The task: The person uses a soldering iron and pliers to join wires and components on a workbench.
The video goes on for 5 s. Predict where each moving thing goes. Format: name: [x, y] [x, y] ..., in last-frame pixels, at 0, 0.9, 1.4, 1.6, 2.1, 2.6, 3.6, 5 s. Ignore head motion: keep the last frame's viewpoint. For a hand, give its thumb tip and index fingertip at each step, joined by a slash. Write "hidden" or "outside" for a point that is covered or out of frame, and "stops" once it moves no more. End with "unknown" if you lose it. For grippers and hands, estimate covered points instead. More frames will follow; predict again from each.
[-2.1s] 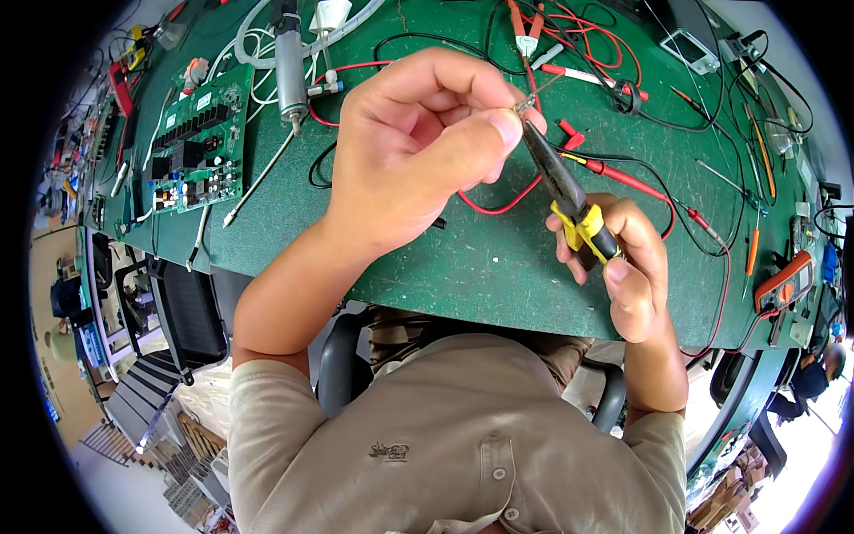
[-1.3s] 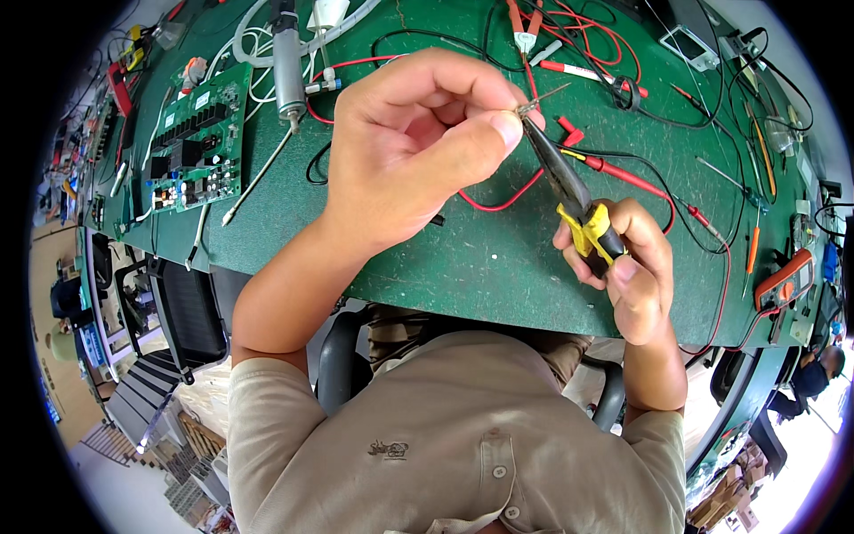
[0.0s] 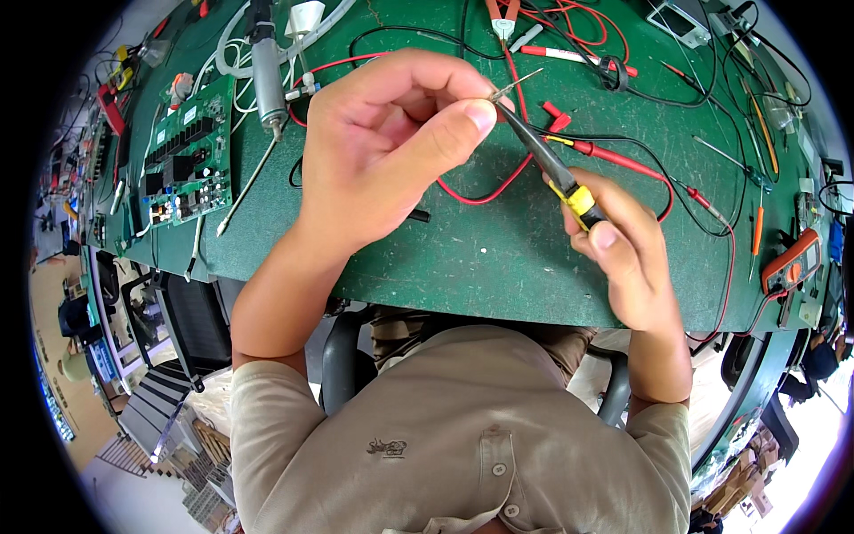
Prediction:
yellow-handled needle-nose pliers: [566, 184] [569, 177] [554, 185] [553, 184] [551, 190] [545, 203] [553, 207] [561, 211]
red and grey test probe with lead: [495, 97] [495, 90] [493, 89] [492, 88] [498, 92] [498, 97] [503, 113] [508, 113]
right hand: [593, 226]/[563, 181] [585, 221]/[578, 171] [551, 226]/[545, 203] [547, 225]/[546, 202] [543, 230]/[538, 202] [539, 243]/[525, 203] [549, 241]/[541, 208] [561, 247]/[541, 232]

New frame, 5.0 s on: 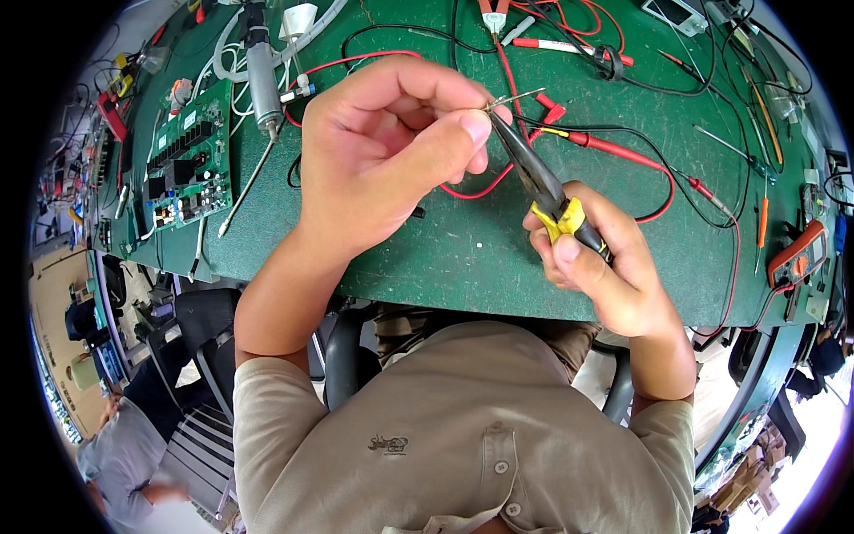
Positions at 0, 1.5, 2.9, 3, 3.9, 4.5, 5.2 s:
yellow-handled needle-nose pliers: [554, 204] [559, 184] [537, 77] [534, 70] [555, 74] [559, 86] [646, 113]
red and grey test probe with lead: [491, 105] [483, 106] [426, 109] [429, 100] [443, 50] [468, 64] [453, 141]
left hand: [470, 119]/[475, 98] [467, 127]/[473, 106] [436, 56]/[442, 53] [436, 52]/[443, 49] [448, 59]/[448, 55] [467, 72]/[466, 70] [453, 100]/[471, 95]
right hand: [553, 241]/[534, 226] [568, 219]/[564, 194] [577, 114]/[564, 58] [581, 103]/[564, 48] [616, 104]/[593, 43] [619, 105]/[611, 64] [658, 146]/[670, 114]

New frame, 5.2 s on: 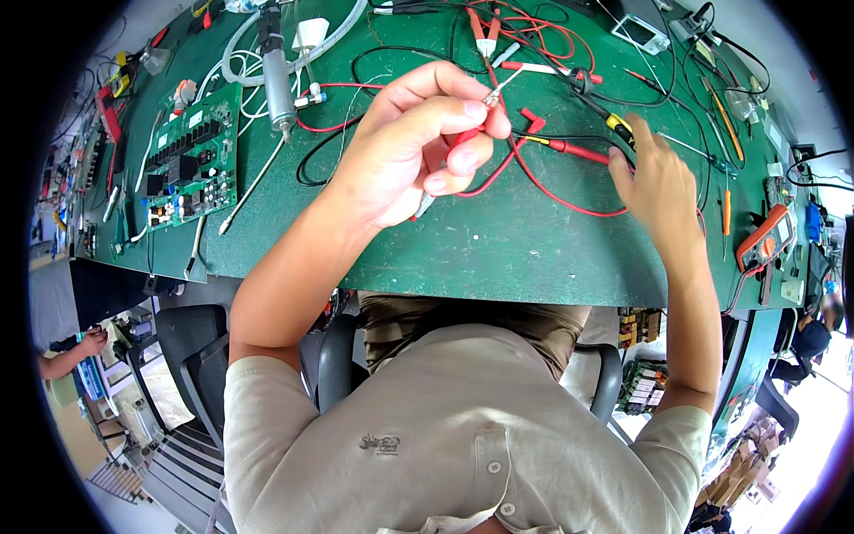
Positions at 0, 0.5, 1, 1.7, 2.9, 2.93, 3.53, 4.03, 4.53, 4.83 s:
yellow-handled needle-nose pliers: [612, 121] [588, 101] [588, 101] [588, 101] [605, 122] [605, 124] [664, 148] [614, 226] [646, 211] [642, 198]
red and grey test probe with lead: [467, 133] [480, 192] [525, 167] [523, 165] [461, 127] [461, 126] [454, 123] [534, 83] [496, 60] [495, 61]
left hand: [467, 102]/[482, 98] [505, 160]/[513, 158] [512, 168]/[516, 164] [512, 166]/[510, 168] [469, 93]/[482, 94] [468, 91]/[481, 92] [468, 85]/[477, 90] [513, 80]/[520, 70] outside/[542, 5] outside/[543, 2]
right hand: [624, 149]/[633, 121] [561, 151]/[545, 132] [553, 157]/[538, 147] [543, 157]/[533, 151] [613, 146]/[625, 133] [614, 144]/[624, 133] [678, 154]/[677, 170] [657, 225]/[575, 232] [679, 225]/[626, 257] [672, 227]/[639, 262]

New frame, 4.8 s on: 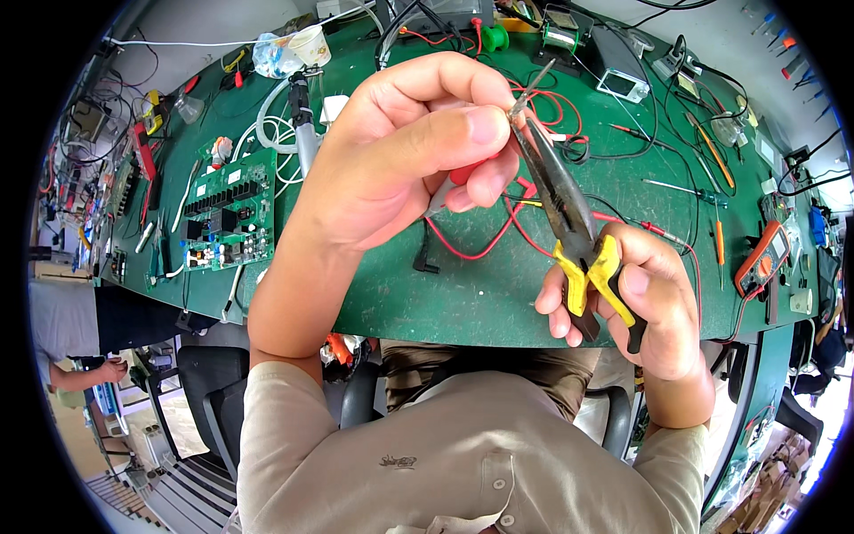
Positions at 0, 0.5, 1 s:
left hand: [474, 112]/[497, 119] [480, 108]/[512, 111] [480, 122]/[505, 123]
right hand: [615, 268]/[596, 300] [606, 262]/[606, 287] [634, 253]/[572, 295]

